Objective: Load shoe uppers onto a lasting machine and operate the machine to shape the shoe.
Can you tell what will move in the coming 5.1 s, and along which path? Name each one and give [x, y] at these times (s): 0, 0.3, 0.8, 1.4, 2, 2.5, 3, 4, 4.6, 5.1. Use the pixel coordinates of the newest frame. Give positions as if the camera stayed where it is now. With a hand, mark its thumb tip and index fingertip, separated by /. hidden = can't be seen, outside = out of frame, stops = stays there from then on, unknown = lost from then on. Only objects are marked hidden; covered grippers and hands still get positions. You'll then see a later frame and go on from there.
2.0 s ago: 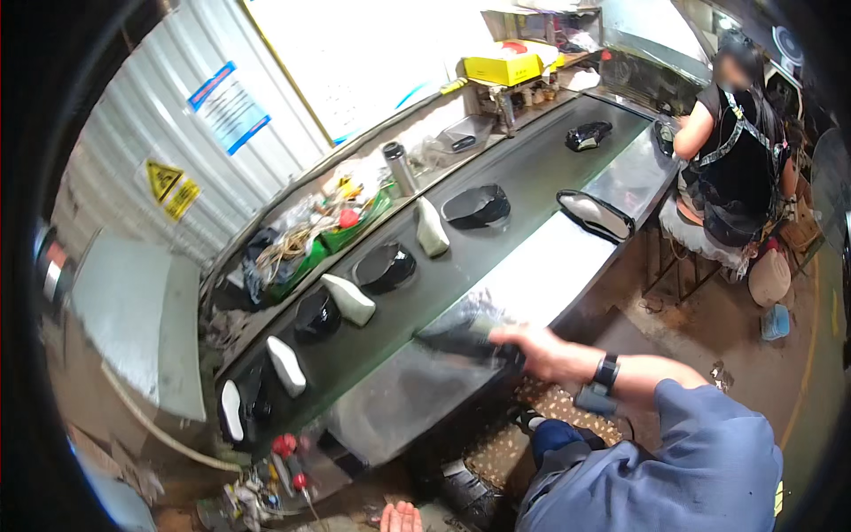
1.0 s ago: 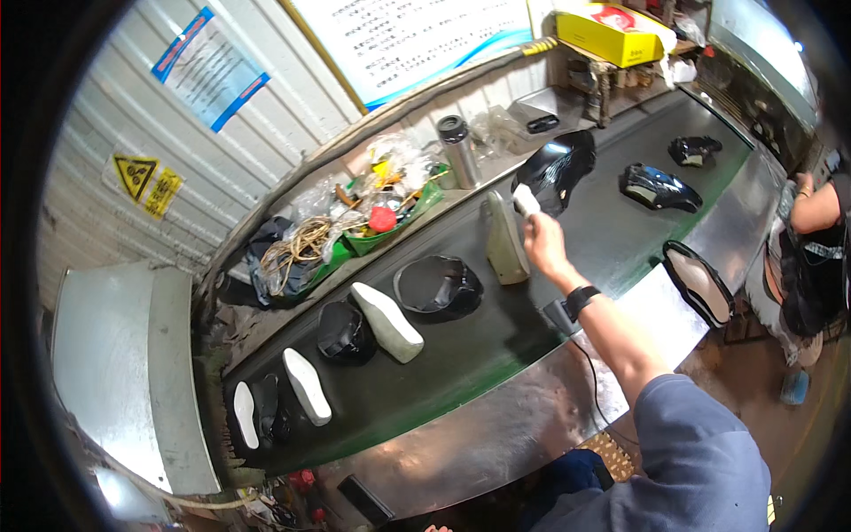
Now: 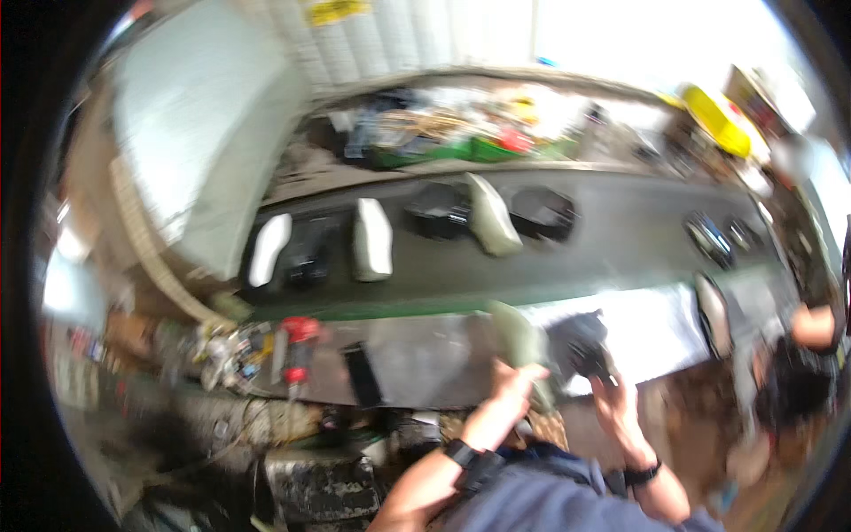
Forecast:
black patent shoe upper: [581, 346] [602, 353] [588, 435] [548, 353] [514, 354] [532, 370] [477, 395] outside outside outside
pale green shoe last: [520, 347] [512, 336] [563, 374] [504, 375] [530, 379] [552, 401] [518, 418] outside outside outside
left hand: [540, 374]/[524, 357] [533, 344]/[535, 328] [484, 372]/[514, 379] [445, 324]/[489, 325] [460, 308]/[453, 315] [507, 340]/[479, 342] [428, 357]/[418, 366] outside outside outside
right hand: [585, 386]/[596, 359] [595, 386]/[606, 352] [554, 464]/[576, 438] [555, 412]/[564, 405] [525, 406]/[547, 355] [550, 425]/[553, 383] [526, 442]/[516, 391] outside outside outside

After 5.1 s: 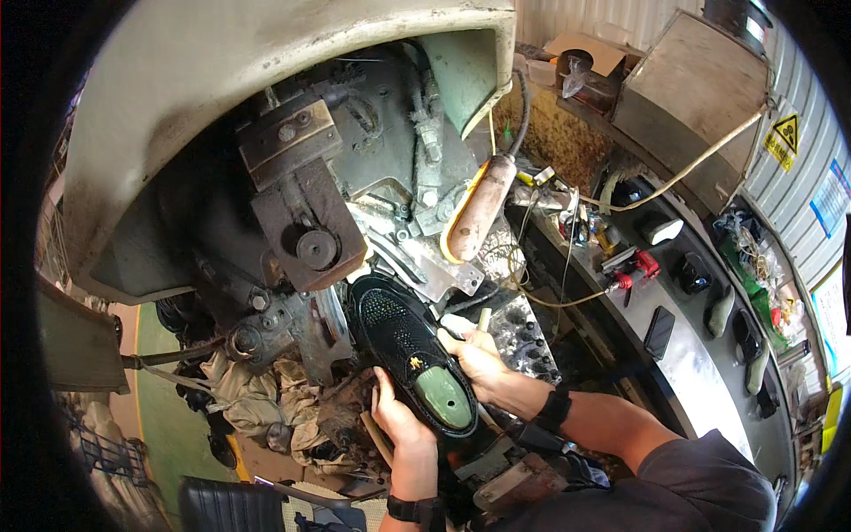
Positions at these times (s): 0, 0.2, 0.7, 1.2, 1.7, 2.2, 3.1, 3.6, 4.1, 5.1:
black shoe on a last: hidden hidden hidden hidden hidden outside [760, 449] [778, 476] stops
black patent shoe upper: [767, 396] [767, 396] [767, 396] [767, 396] [767, 396] [767, 396] [767, 396] [767, 396] [799, 397] [760, 449]
pale green shoe last: [757, 368] [757, 368] [757, 368] [757, 368] [757, 368] [757, 368] [757, 368] [757, 368] [757, 368] [743, 418]
left hand: [371, 369]/[390, 356] [376, 370]/[392, 362] [380, 368]/[394, 358] [356, 444]/[345, 437] [436, 481]/[434, 474] outside [674, 428]/[671, 414] [653, 427]/[646, 416] [655, 429]/[647, 419] [729, 419]/[724, 426]
right hand: [439, 330]/[435, 324] [439, 333]/[432, 326] [439, 332]/[432, 328] [536, 326]/[530, 326] [568, 329]/[560, 331] [583, 387]/[571, 365] [774, 463]/[776, 469] [770, 430]/[760, 446] [767, 395]/[771, 395] [737, 433]/[738, 437]

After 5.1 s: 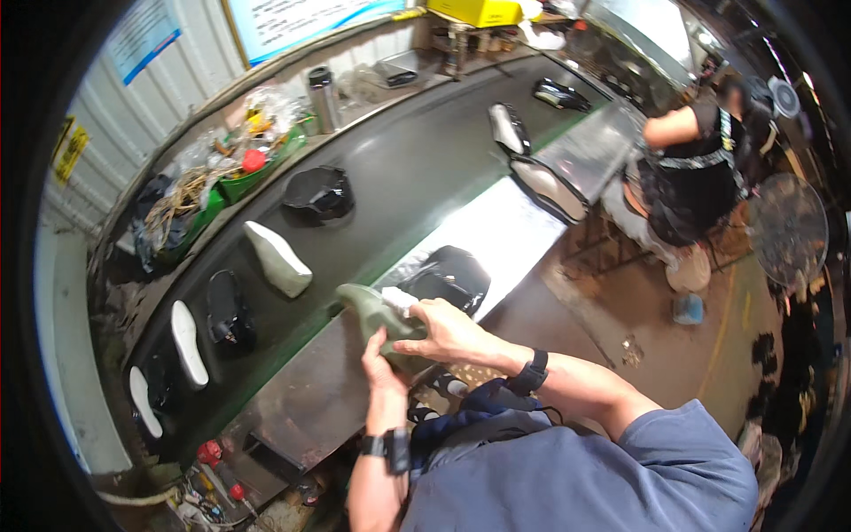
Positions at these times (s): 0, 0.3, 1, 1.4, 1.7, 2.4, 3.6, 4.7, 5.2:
black patent shoe upper: [445, 281] [410, 285] [344, 370] [341, 376] [353, 394] [362, 480] outside outside outside
pale green shoe last: [376, 319] [362, 373] [386, 382] [385, 396] [398, 406] [428, 468] outside outside outside
left hand: [378, 330]/[389, 316] [381, 370]/[341, 367] [307, 348]/[305, 345] [300, 357]/[301, 358] [327, 364]/[315, 377] [285, 500]/[288, 507] outside outside outside
right hand: [401, 347]/[411, 315] [430, 325]/[438, 320] [428, 412]/[417, 408] [406, 417]/[389, 362] [421, 420]/[394, 383] [349, 480]/[335, 460] outside outside outside

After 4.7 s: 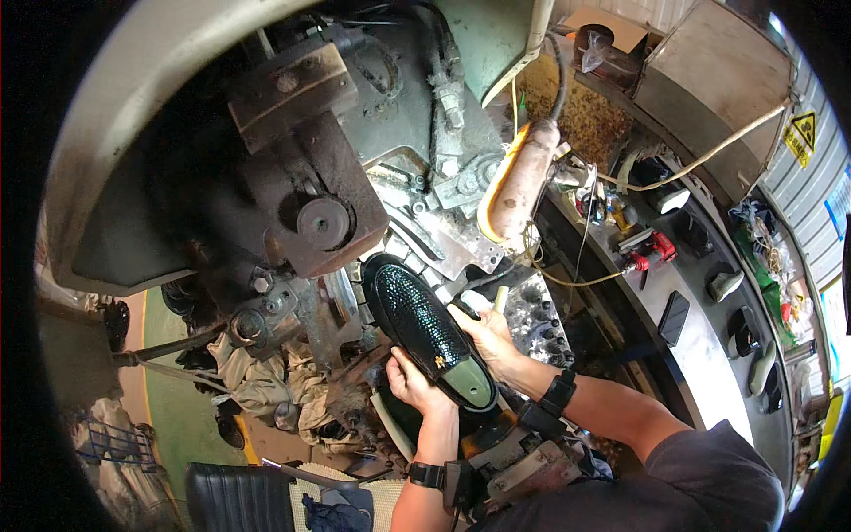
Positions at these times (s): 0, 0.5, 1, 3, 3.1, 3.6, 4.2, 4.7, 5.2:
black patent shoe upper: hidden hidden hidden [747, 440] [749, 437] [792, 448] stops
pale green shoe last: hidden hidden hidden [751, 469] [753, 448] [793, 447] stops
black patent shoe upper: [773, 391] [773, 391] [773, 391] [773, 391] [773, 391] [773, 391] [796, 409] [767, 428] [740, 448]
pale green shoe last: [762, 370] [762, 370] [762, 370] [762, 370] [762, 370] [762, 370] [762, 370] [770, 407] [733, 413]
left hand: [392, 351]/[406, 346] [394, 347]/[405, 337] [362, 439]/[351, 432] [723, 410]/[722, 390] [716, 415]/[712, 409] [668, 408]/[662, 398] [657, 401]/[651, 393] [689, 392]/[684, 385] [725, 417]/[725, 411]
right hand: [452, 309]/[452, 301] [466, 299]/[463, 296] [594, 305]/[581, 303] [714, 475]/[719, 456] [739, 458]/[734, 453] [770, 437]/[764, 454] [786, 412]/[790, 412] [744, 421]/[755, 413] [735, 442]/[738, 444]

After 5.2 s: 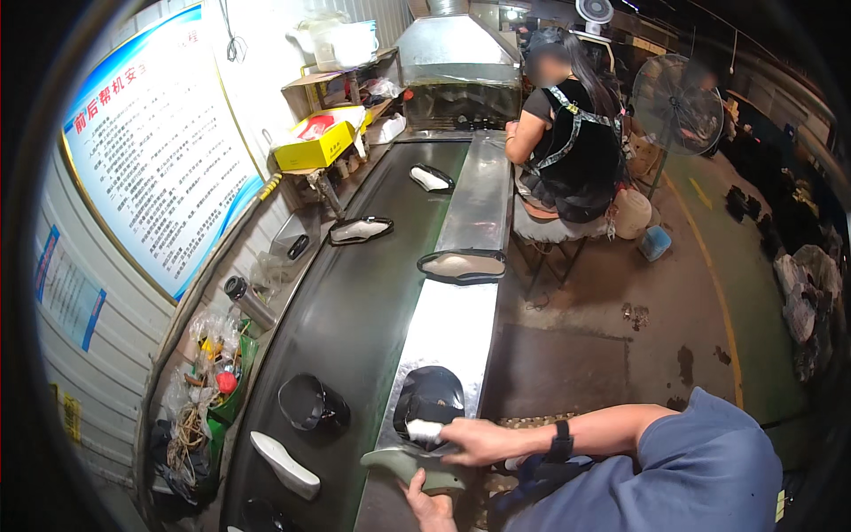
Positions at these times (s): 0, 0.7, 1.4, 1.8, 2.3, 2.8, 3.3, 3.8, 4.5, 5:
black patent shoe upper: [429, 403] outside outside [399, 494] [421, 487] [430, 499] [436, 500] outside hidden hidden
pale green shoe last: [410, 469] [378, 517] hidden hidden [458, 477] [470, 482] [469, 484] outside outside hidden
left hand: [419, 473]/[403, 457] outside outside [353, 529]/[367, 499] [366, 492]/[372, 494] [376, 511]/[376, 514] [383, 507]/[386, 516] outside unknown
right hand: [449, 459]/[442, 440] outside/[431, 512] outside/[379, 530] [481, 496]/[468, 491] [495, 485]/[475, 493] [486, 490]/[444, 474] [479, 492]/[443, 478] outside unknown

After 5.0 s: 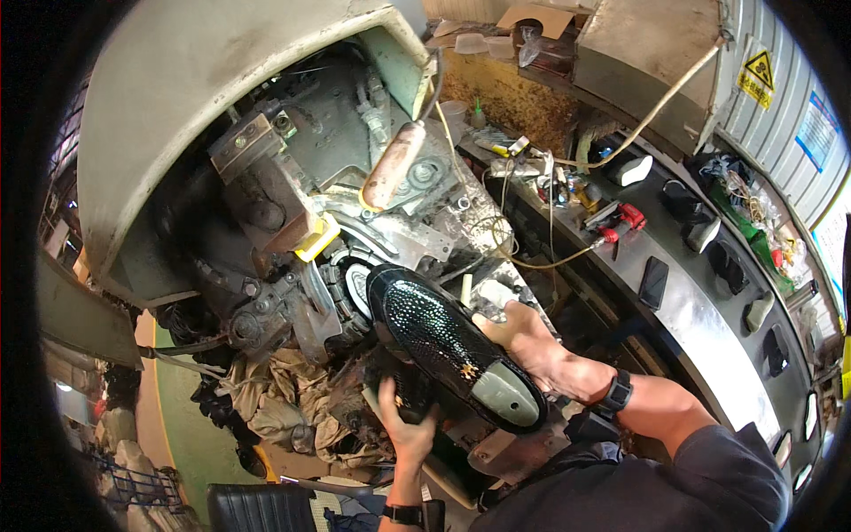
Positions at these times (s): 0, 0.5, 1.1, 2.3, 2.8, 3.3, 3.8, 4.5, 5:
black patent shoe upper: [403, 386] hidden hidden hidden hidden hidden hidden [364, 496] [483, 423]
pale green shoe last: hidden hidden hidden hidden hidden hidden hidden [432, 490] [581, 454]
black patent shoe upper: [432, 332] [385, 316] [393, 321] [393, 323] [393, 323] [393, 323] [393, 323] [393, 323] hidden
pale green shoe last: [505, 394] [425, 359] [431, 362] [434, 360] [434, 360] [434, 360] [434, 360] [434, 360] hidden
left hand: [429, 404]/[387, 377] [365, 343]/[382, 330] [370, 349]/[388, 353] [347, 383]/[350, 379] [392, 484]/[390, 481] [371, 459]/[362, 459] [440, 443]/[436, 430] [313, 490]/[302, 476] [418, 396]/[412, 349]
right hand: [482, 314]/[481, 316] [413, 300]/[418, 286] [419, 302]/[420, 290] [455, 295]/[456, 295] [582, 288]/[584, 285] [571, 296]/[570, 294] [596, 296]/[592, 295] [516, 407]/[501, 372] [560, 480]/[572, 421]

